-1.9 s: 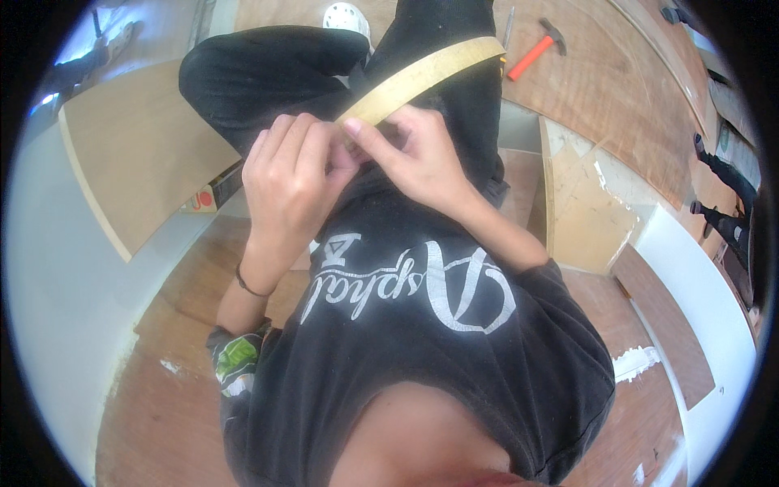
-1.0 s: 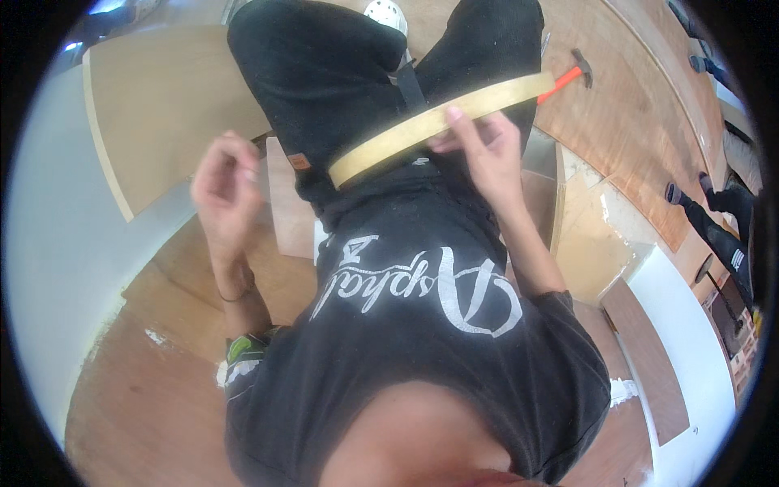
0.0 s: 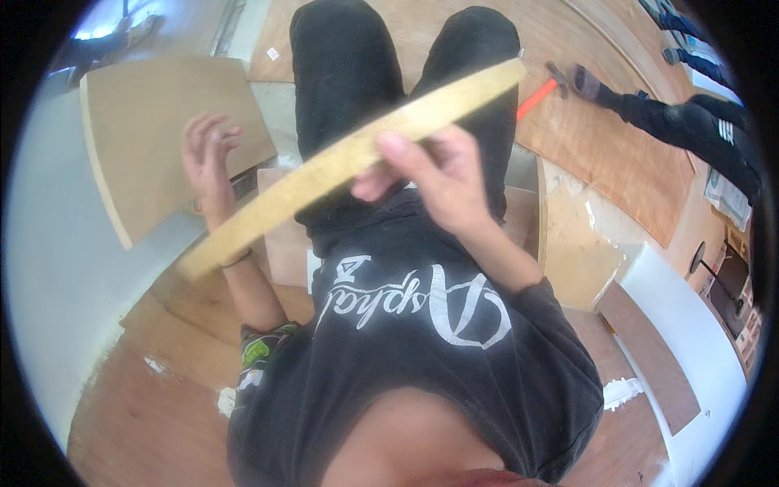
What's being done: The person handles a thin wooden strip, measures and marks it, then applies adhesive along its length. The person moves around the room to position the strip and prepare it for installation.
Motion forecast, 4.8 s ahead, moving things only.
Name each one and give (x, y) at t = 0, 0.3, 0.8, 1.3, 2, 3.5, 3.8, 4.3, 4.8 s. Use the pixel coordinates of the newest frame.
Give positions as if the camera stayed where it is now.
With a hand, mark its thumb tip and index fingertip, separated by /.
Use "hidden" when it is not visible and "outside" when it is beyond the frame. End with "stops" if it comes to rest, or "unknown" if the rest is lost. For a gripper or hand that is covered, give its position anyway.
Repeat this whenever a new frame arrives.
thin yellowish wooden strip: (359, 150) (380, 133) (414, 119) (436, 108) (439, 102) (454, 117) (436, 118) (449, 109) (453, 109)
left hand: (208, 133)/(217, 141) (190, 161)/(193, 158) (339, 141)/(338, 122) (348, 168)/(346, 172) (371, 152)/(361, 156) (423, 134)/(427, 120) (421, 128)/(420, 124) (429, 124)/(431, 121) (433, 124)/(437, 120)
right hand: (389, 138)/(363, 143) (345, 153)/(336, 164) (324, 195)/(325, 190) (392, 142)/(392, 127) (384, 138)/(386, 126) (430, 126)/(432, 116) (444, 137)/(453, 128) (441, 128)/(448, 128) (438, 125)/(453, 124)

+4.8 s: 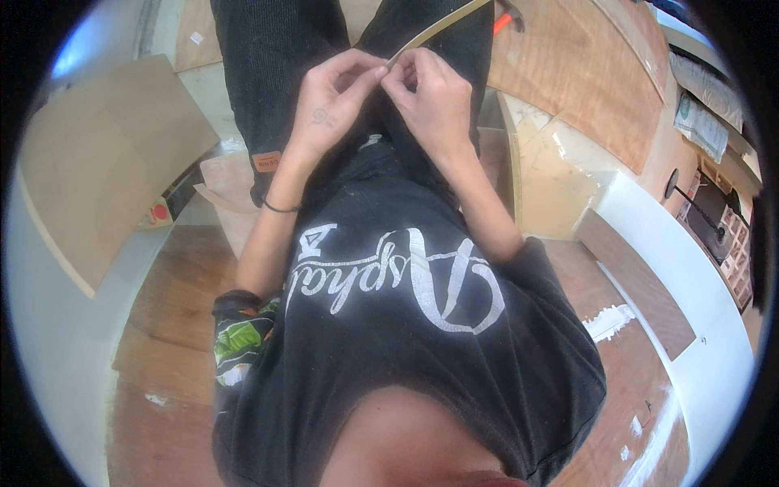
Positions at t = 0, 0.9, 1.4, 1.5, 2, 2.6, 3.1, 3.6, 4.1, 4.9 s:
thin yellowish wooden strip: (402, 52) (391, 60) (406, 45) (406, 39) (392, 55) (391, 59) (406, 89) (348, 80) (306, 109) (258, 119)
left hand: (381, 72)/(384, 68) (380, 67)/(380, 67) (382, 70)/(381, 68) (381, 70)/(381, 68) (373, 68)/(370, 70) (377, 67)/(376, 69) (332, 132)/(327, 158) (229, 167)/(230, 162) (251, 151)/(258, 149) (263, 137)/(270, 128)
right hand: (386, 73)/(403, 69) (456, 74)/(461, 66) (401, 73)/(408, 68) (392, 72)/(401, 69) (507, 28)/(507, 32) outside (605, 30)/(607, 25) (574, 11)/(572, 5) (309, 115)/(306, 82) (284, 130)/(262, 109)

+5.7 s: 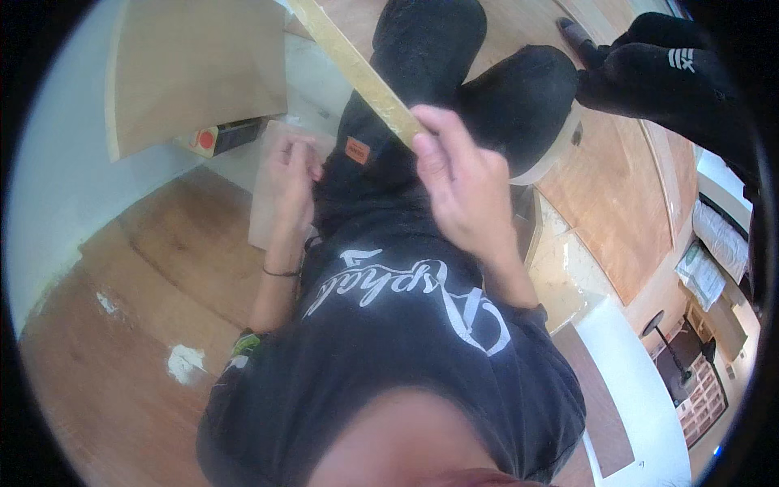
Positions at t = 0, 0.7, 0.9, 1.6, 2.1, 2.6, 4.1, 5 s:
thin yellowish wooden strip: (408, 128) (418, 126) (365, 118) (443, 142) (446, 136) (372, 107) (345, 84) (439, 155)
left hand: (316, 138)/(318, 144) (399, 130)/(396, 115) (365, 133)/(370, 124) (346, 114)/(350, 100) (358, 119)/(356, 98) (379, 122)/(374, 111) (301, 78)/(302, 61) (279, 110)/(280, 100)
right hand: (411, 145)/(407, 121) (426, 135)/(420, 129) (389, 139)/(401, 128) (374, 120)/(384, 114) (381, 128)/(391, 118) (403, 123)/(414, 111) (340, 99)/(339, 72) (338, 124)/(324, 91)

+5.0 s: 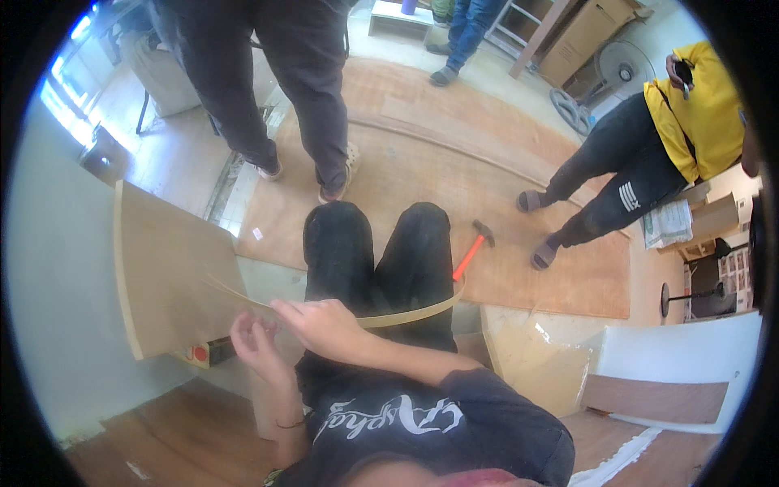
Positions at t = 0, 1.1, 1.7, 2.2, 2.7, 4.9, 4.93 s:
thin yellowish wooden strip: (369, 321) (373, 320) (412, 327) (341, 300) (308, 318) (359, 299) (358, 299)
left hand: (254, 322)/(252, 314) (288, 316)/(280, 310) (310, 317)/(301, 314) (235, 363)/(234, 366) (308, 337)/(300, 326) (333, 315)/(345, 298) (333, 315)/(344, 299)
right hand: (294, 324)/(278, 304) (323, 334)/(319, 332) (342, 328)/(330, 319) (348, 304)/(344, 301) (316, 315)/(315, 308) (366, 301)/(358, 296) (364, 301)/(357, 296)

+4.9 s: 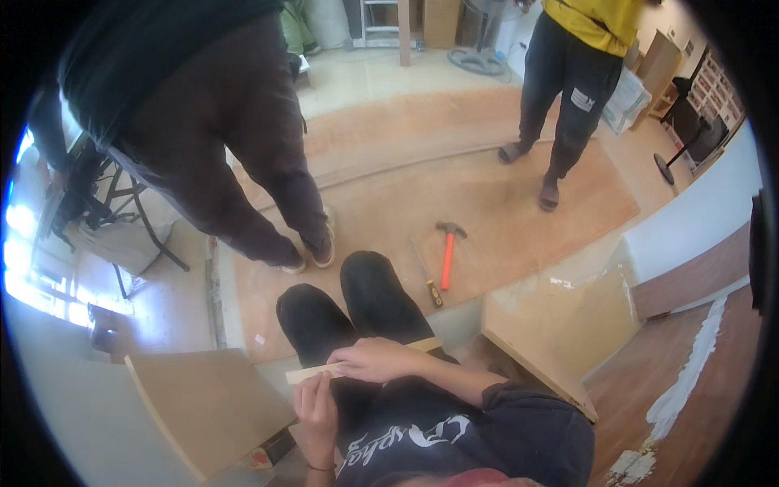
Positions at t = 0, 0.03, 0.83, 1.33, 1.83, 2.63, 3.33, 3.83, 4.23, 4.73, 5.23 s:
thin yellowish wooden strip: (338, 368) (337, 369) (421, 343) (352, 368) (352, 369) (355, 375) (348, 367) (339, 359) (311, 361) stops
left hand: (327, 390)/(326, 373) (326, 389)/(325, 374) (340, 381)/(335, 380) (294, 395)/(288, 398) (330, 397)/(324, 381) (333, 395)/(332, 387) (333, 394)/(326, 372) (319, 383)/(310, 368) (270, 367)/(282, 357) (298, 363)/(281, 355) (300, 359)/(293, 358)
right hand: (341, 369)/(338, 365) (339, 370)/(336, 366) (348, 373)/(341, 371) (352, 368)/(345, 363) (356, 378)/(341, 368) (356, 383)/(340, 372) (363, 360)/(349, 363) (347, 352)/(346, 350) (322, 355)/(321, 349) (323, 353)/(322, 347) (321, 360)/(315, 352)

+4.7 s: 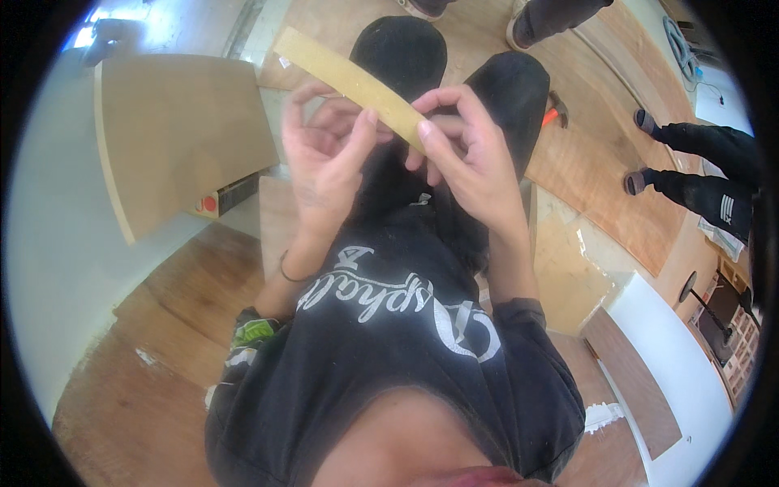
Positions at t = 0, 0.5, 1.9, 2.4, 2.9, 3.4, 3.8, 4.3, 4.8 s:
thin yellowish wooden strip: (402, 119) (398, 115) (407, 133) (333, 102) (262, 67) outside (306, 23) (180, 135) (109, 28)
left hand: (372, 107)/(349, 80) (377, 101)/(365, 93) (355, 126)/(352, 119) (270, 113)/(305, 114) (129, 49)/(170, 38) outside (227, 7)/(234, 16) (143, 23)/(154, 37) unknown
right hand: (425, 117)/(422, 106) (410, 123)/(406, 106) (398, 127)/(389, 122) (354, 95)/(360, 87) (423, 139)/(426, 142) (493, 76)/(495, 60) (474, 70)/(474, 61) (484, 113)/(483, 97) outside

